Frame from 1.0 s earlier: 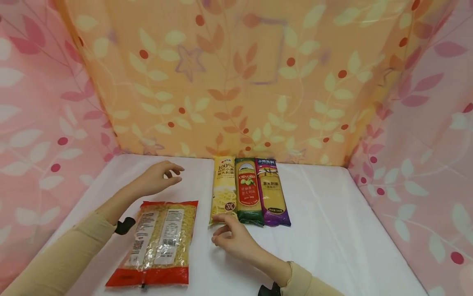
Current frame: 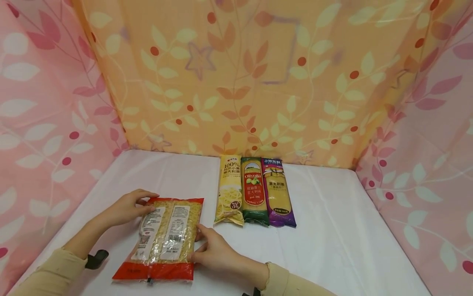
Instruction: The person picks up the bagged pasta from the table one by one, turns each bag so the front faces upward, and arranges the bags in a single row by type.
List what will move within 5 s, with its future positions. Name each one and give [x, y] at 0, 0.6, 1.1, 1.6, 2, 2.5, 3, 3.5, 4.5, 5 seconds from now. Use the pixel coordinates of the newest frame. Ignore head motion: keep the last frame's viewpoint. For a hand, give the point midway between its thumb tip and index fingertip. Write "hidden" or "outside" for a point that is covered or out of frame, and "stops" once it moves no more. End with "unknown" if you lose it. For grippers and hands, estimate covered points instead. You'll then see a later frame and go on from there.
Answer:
red and clear bag of pasta: [166, 236] [175, 232] [182, 230] [180, 230] [179, 232] [179, 232] [177, 229] [175, 221] [152, 218] [143, 220]
left hand: [154, 205] [165, 204] [177, 197] [208, 182] [214, 189] [208, 188] [200, 184] [192, 173] [156, 171] [146, 174]
right hand: [189, 243] [197, 231] [192, 221] [189, 217] [187, 218] [185, 218] [190, 228] [177, 233] [167, 228] [164, 229]

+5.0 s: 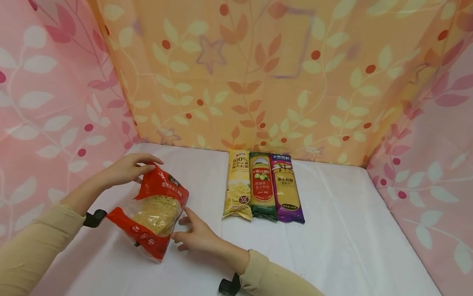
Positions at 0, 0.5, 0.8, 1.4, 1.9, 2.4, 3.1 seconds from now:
red and clear bag of pasta: [154, 213] [149, 215] [149, 217] [177, 211] [175, 214] [174, 212] [183, 173]
left hand: [156, 168] [150, 175] [150, 176] [167, 177] [168, 180] [168, 179] [175, 148]
right hand: [174, 222] [162, 223] [164, 222] [194, 216] [191, 216] [190, 212] [197, 178]

